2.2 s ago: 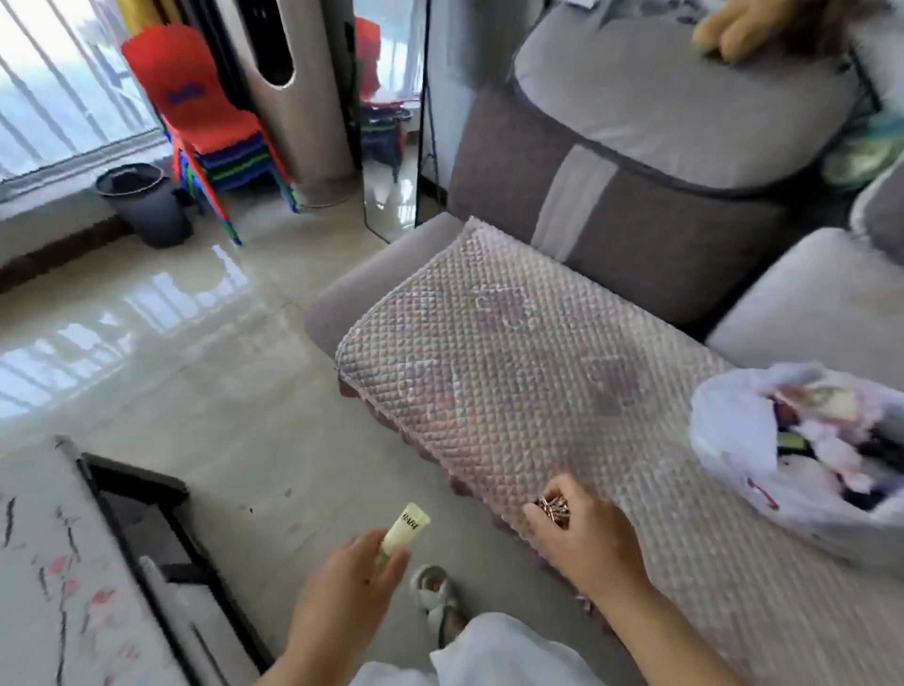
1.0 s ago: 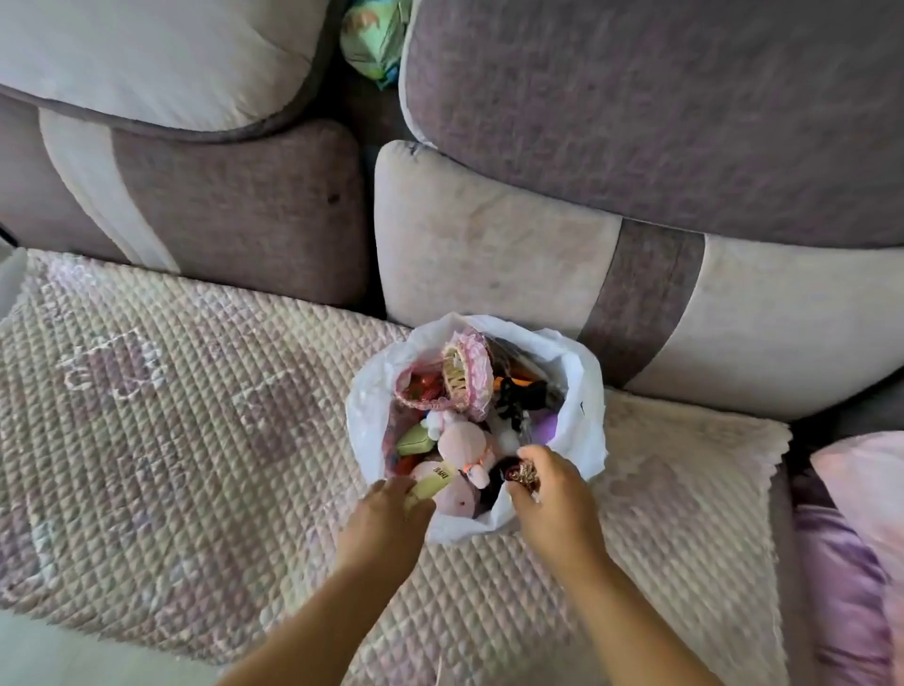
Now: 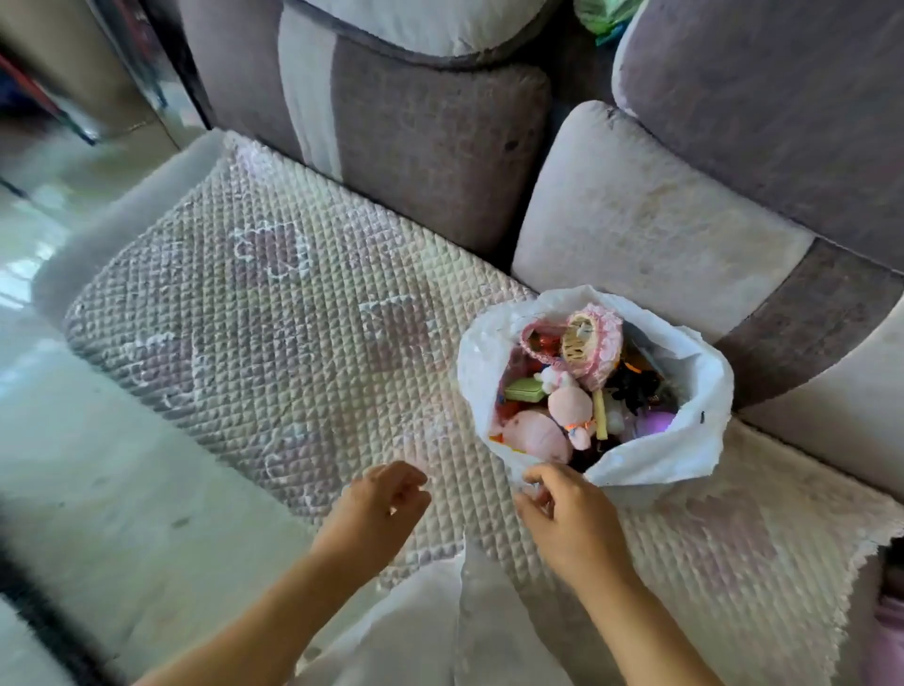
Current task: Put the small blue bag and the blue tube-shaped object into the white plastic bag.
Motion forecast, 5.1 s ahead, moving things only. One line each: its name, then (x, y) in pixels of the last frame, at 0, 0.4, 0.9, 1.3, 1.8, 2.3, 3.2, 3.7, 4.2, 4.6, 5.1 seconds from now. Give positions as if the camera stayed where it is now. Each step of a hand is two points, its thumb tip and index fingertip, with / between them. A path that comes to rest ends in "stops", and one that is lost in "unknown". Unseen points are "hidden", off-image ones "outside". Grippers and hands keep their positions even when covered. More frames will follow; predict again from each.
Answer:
left hand: (424, 492)/(428, 484) outside outside outside outside outside outside outside outside outside outside
right hand: (516, 491)/(521, 476) (225, 628)/(239, 603) outside outside outside outside outside outside outside outside outside

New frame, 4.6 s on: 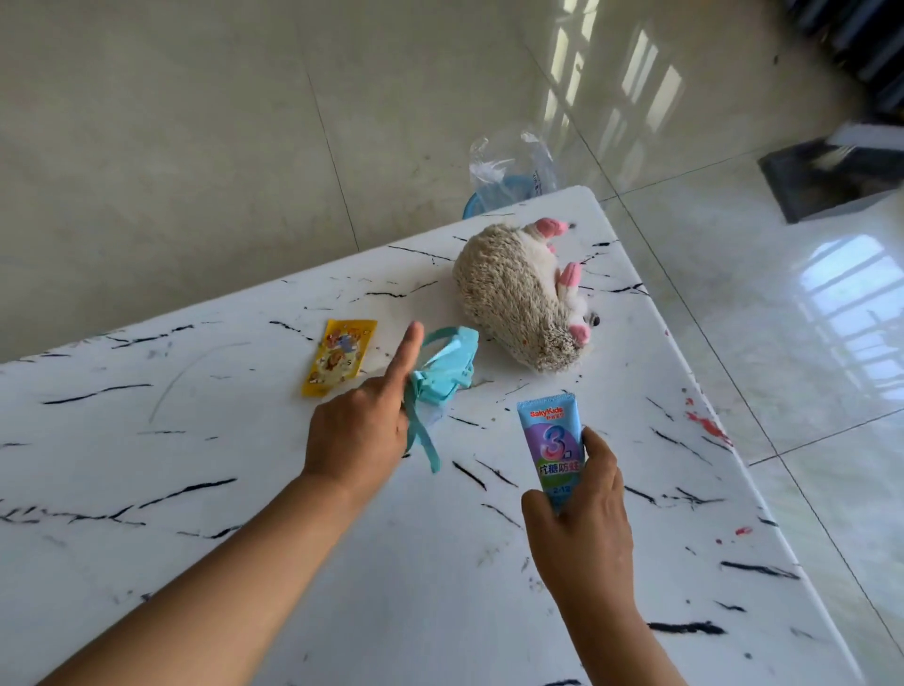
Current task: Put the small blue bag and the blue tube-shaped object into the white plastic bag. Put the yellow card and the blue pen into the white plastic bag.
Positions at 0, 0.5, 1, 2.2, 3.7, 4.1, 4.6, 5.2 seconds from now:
small clear bag with teal strap: (431, 382) (439, 659) hidden hidden hidden hidden hidden hidden
blue tube: (554, 446) outside hidden hidden hidden hidden hidden hidden
left hand: (390, 421)/(412, 336) (408, 612)/(494, 579) unknown
right hand: (536, 496)/(580, 428) outside unknown

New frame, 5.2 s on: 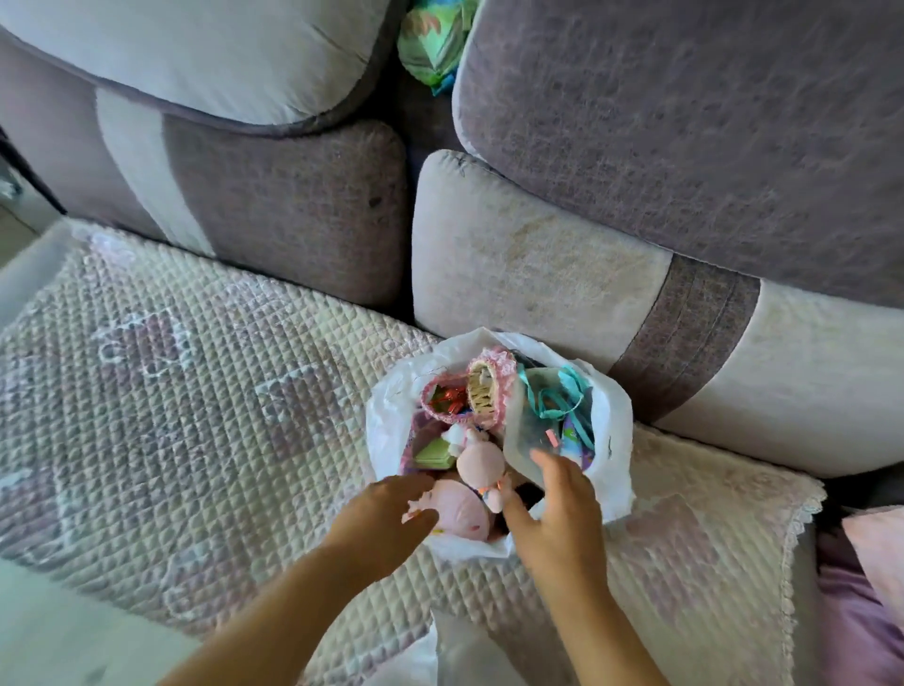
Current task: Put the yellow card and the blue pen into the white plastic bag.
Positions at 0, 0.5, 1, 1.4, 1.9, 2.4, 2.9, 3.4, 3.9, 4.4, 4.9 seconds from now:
left hand: (434, 505)/(438, 472) outside outside unknown
right hand: (503, 492)/(529, 452) outside outside outside unknown

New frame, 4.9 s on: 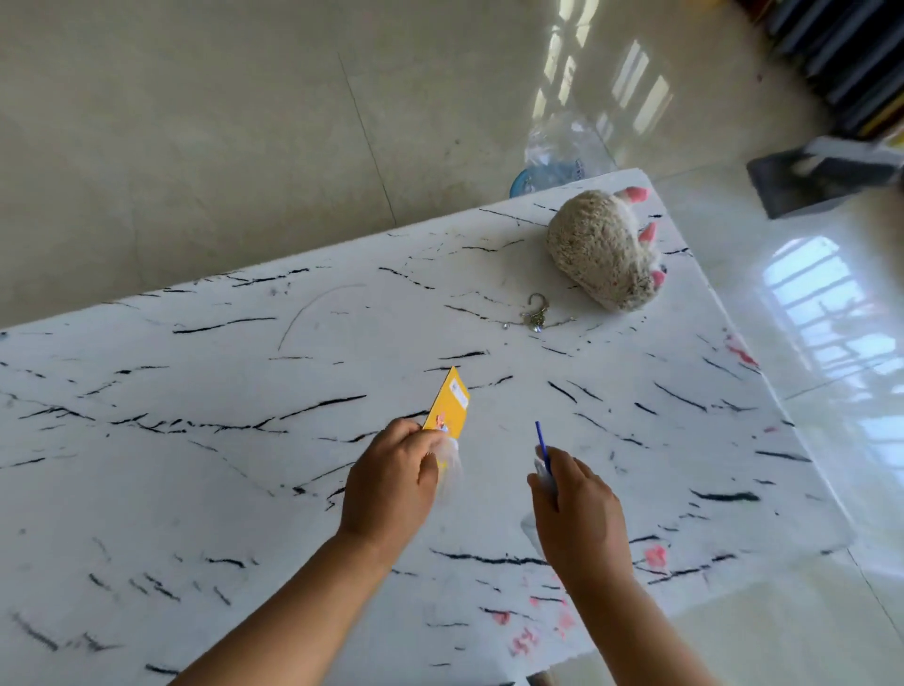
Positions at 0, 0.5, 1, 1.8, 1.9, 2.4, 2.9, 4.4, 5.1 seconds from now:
yellow card: (446, 410) outside hidden hidden hidden hidden hidden hidden hidden
thin blue brush pen: (544, 453) outside hidden hidden hidden hidden hidden hidden hidden
sheer light blue pouch: (535, 516) outside hidden hidden hidden hidden hidden hidden hidden
small white comb-like piece: (445, 460) outside hidden hidden hidden hidden hidden hidden hidden
left hand: (424, 456)/(442, 433) outside unknown
right hand: (537, 465)/(536, 458) outside unknown

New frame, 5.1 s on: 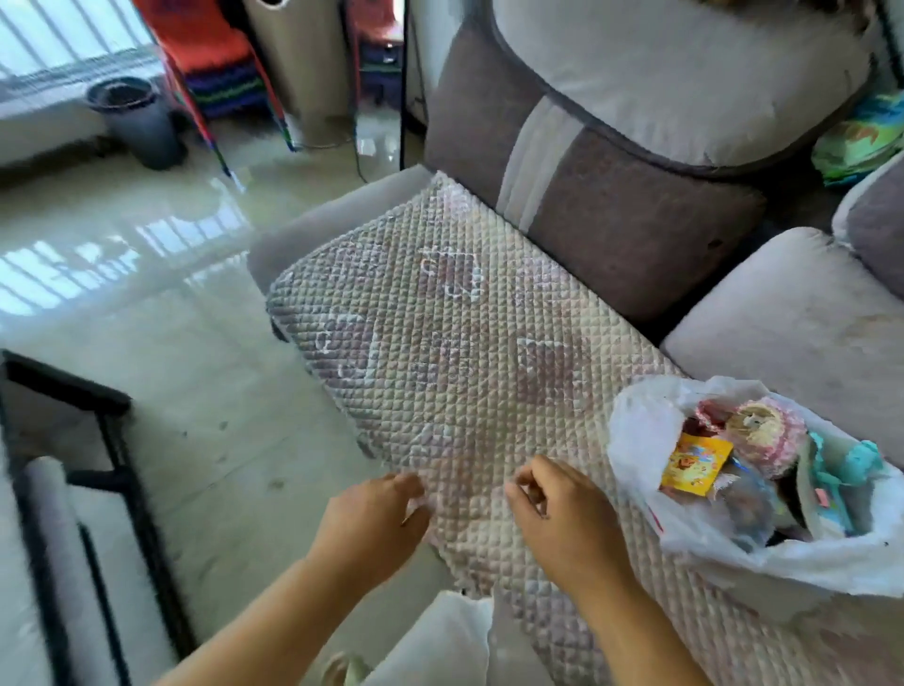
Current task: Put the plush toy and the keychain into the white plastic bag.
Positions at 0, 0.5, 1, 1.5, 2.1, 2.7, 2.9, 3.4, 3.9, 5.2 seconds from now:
plush hedgehog toy: hidden outside outside outside outside outside outside outside outside (405, 336)
metal keychain: hidden outside outside outside outside outside outside outside outside (314, 288)
left hand: (433, 491)/(429, 478) outside outside outside outside outside outside outside outside (315, 289)/(336, 284)
right hand: (506, 480)/(518, 492) (131, 497)/(149, 500) outside outside outside outside outside outside outside (378, 371)/(434, 350)

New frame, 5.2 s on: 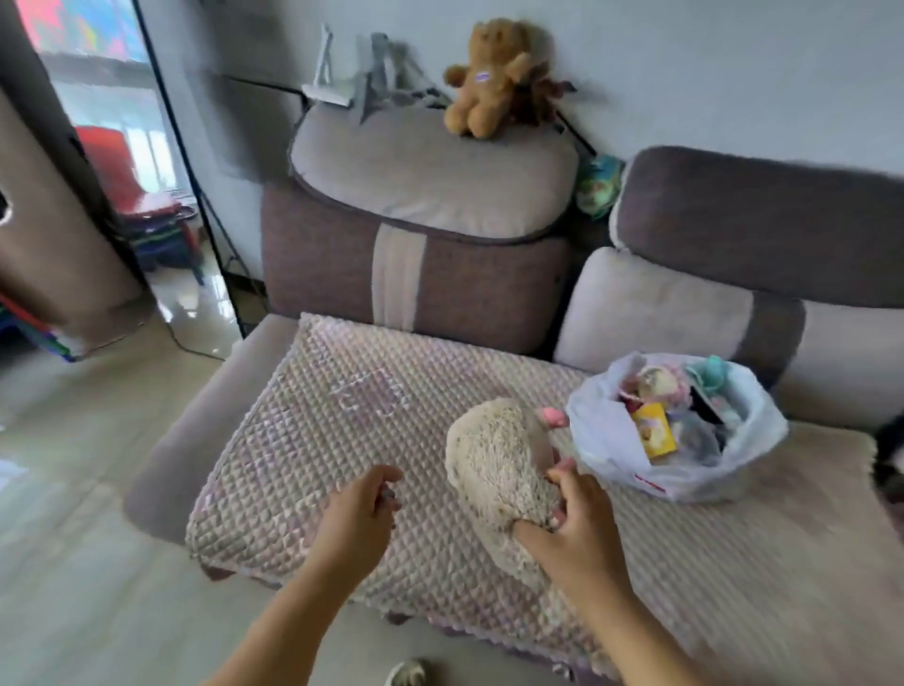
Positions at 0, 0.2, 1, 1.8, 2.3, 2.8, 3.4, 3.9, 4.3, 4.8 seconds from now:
plush hedgehog toy: (506, 481) (574, 468) (765, 412) (727, 394) (723, 393) (738, 390) (730, 404) (743, 407) (729, 405) (729, 405)
metal keychain: (387, 494) (465, 448) (676, 401) (664, 373) hidden hidden hidden hidden hidden hidden
white plastic bag: (677, 426) (677, 426) (677, 426) (677, 426) (677, 426) (658, 438) (708, 413) (684, 431) (671, 448) (681, 428)
left hand: (384, 494)/(404, 477) (464, 444)/(479, 433) (682, 400)/(698, 390) (672, 372)/(673, 369) (663, 389)/(664, 393) (767, 405)/(762, 353) (762, 412)/(757, 378) (742, 388)/(743, 372) (610, 363)/(592, 361) (619, 342)/(619, 348)
right hand: (510, 525)/(534, 477) (573, 503)/(609, 477) (769, 430)/(799, 411) (722, 411)/(748, 402) (713, 404)/(729, 379) (758, 409)/(763, 412) (821, 372)/(818, 376) (747, 354)/(753, 344) (720, 358)/(724, 364) (746, 342)/(743, 343)

